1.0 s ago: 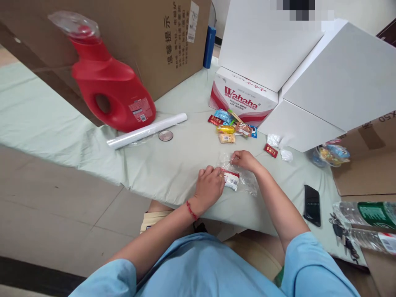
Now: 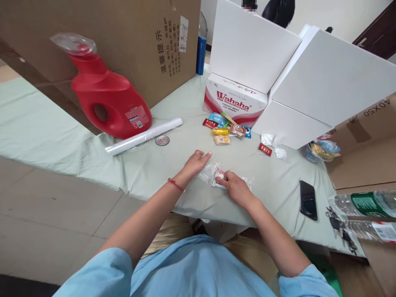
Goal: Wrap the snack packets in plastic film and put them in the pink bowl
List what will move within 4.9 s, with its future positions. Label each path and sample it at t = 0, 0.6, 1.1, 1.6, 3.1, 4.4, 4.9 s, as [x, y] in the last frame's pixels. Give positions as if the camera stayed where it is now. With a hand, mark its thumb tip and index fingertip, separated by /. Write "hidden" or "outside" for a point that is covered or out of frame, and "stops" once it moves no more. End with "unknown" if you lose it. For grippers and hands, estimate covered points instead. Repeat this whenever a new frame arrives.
white and red snack packet: [220, 177] [220, 180] [230, 180] [226, 179] hidden [319, 150] [322, 147]
clear plastic film sheet: [214, 175] [214, 178] [240, 181] [234, 181] hidden [320, 150] [322, 147]
left hand: [212, 155]/[206, 158] [202, 162]/[199, 161] [231, 179]/[233, 179] [228, 189]/[231, 187] unknown
right hand: [220, 183]/[217, 183] [225, 185]/[215, 182] [228, 192]/[220, 189] [242, 178]/[241, 179] unknown

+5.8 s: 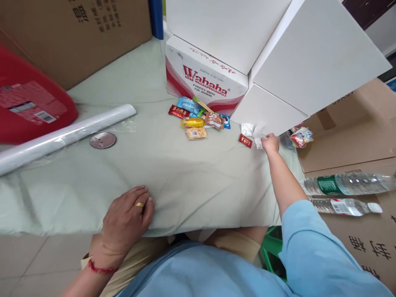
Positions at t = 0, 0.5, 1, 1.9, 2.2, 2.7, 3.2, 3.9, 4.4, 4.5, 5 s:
white and red snack packet: [299, 139] [299, 139] [299, 139] [299, 139] [299, 139] [299, 139] [299, 139] [299, 139] [297, 138] [297, 136] [298, 131]
clear plastic film sheet: [259, 142] [237, 175] [214, 193] [220, 194] [212, 195] [214, 203] [208, 197] [170, 196] [170, 198] stops
left hand: [150, 198]/[152, 196] [187, 200]/[191, 194] [208, 199]/[211, 200] [206, 194]/[202, 200] [207, 200]/[202, 200] [212, 203]/[206, 204] [186, 198]/[179, 201] [159, 200]/[154, 200] unknown
right hand: [259, 138]/[263, 139] [237, 179]/[240, 175] [216, 200]/[215, 197] [233, 200]/[233, 198] [219, 196]/[216, 194] [219, 208]/[215, 208] [226, 206]/[222, 206] [289, 156]/[288, 157] [305, 141]/[298, 139] [303, 139]/[297, 137] [296, 141]/[292, 138]

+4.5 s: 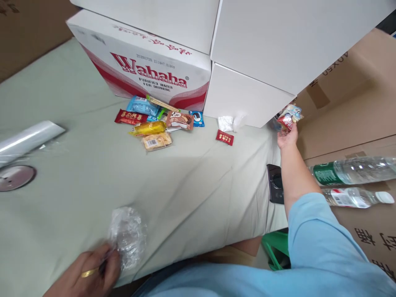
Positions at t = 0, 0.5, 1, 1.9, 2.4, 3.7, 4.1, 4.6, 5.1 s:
clear plastic film sheet: [129, 233] [130, 235] [168, 239] [151, 255] [162, 248] [151, 226] [161, 226] [172, 235] [173, 242]
right hand: [295, 124]/[288, 122] [287, 128]/[281, 125] [191, 213]/[189, 194] [169, 247]/[178, 239] [192, 237]/[197, 228] [194, 251]/[195, 246] [192, 208]/[195, 205] [182, 189]/[183, 185] [198, 184]/[200, 183]

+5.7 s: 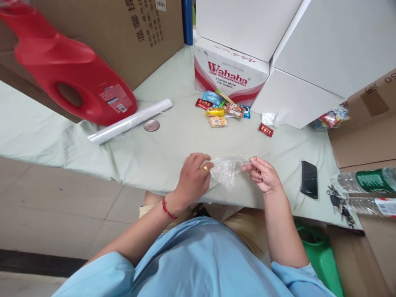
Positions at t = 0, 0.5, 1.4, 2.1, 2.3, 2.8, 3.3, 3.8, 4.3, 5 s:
clear plastic film sheet: [228, 171] [260, 161] [239, 162] [235, 168] [232, 170] [228, 178] [222, 161] [220, 157] [220, 161] [214, 164]
left hand: [207, 170]/[215, 170] [243, 181]/[247, 170] [227, 167]/[220, 168] [217, 158]/[209, 153] [224, 167]/[221, 170] [213, 157]/[215, 169] [203, 140]/[203, 149] [200, 143]/[196, 147] [189, 155]/[190, 144] [193, 165]/[195, 150]
right hand: [250, 159]/[254, 164] [245, 174]/[246, 183] [248, 178]/[248, 174] [250, 168]/[251, 173] [248, 168]/[250, 173] [251, 161]/[255, 166] [249, 149]/[254, 153] [251, 144]/[254, 148] [262, 146]/[265, 147] [264, 169]/[266, 167]

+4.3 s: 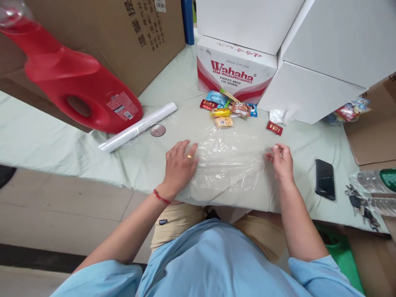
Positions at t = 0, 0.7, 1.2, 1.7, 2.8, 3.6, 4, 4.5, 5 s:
brown snack packet: [241, 109] [241, 109] [241, 109] [241, 109] [228, 165] [237, 152] [224, 163] stops
small red snack packet: [275, 128] [275, 128] [275, 128] [275, 128] [275, 128] [275, 128] [275, 128] [273, 136] [223, 157]
left hand: [197, 159]/[197, 147] [201, 169]/[202, 153] [208, 159]/[210, 147] stops
right hand: [272, 147]/[275, 147] [275, 171]/[278, 168] [212, 195]/[205, 188] [247, 129]/[248, 118] [234, 160]/[232, 157] [239, 161]/[236, 148] [254, 140]/[252, 133] [273, 136]/[273, 133] [226, 150]/[223, 152]

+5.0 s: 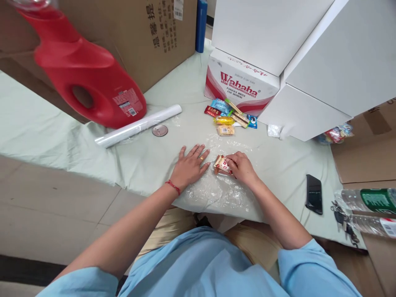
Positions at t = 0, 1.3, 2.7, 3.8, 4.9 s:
clear plastic film sheet: [222, 177] [222, 177] [227, 164] [222, 161] [227, 161]
brown snack packet: [223, 170] [223, 170] [223, 170] [226, 172] [234, 173]
left hand: [209, 162]/[210, 151] [204, 160]/[208, 146] [198, 176]/[202, 172] [199, 153]/[197, 161] [229, 173]/[232, 168]
right hand: [227, 157]/[223, 158] [233, 181]/[234, 162] [245, 166]/[244, 168] [230, 158]/[229, 159] [236, 146]/[237, 139]

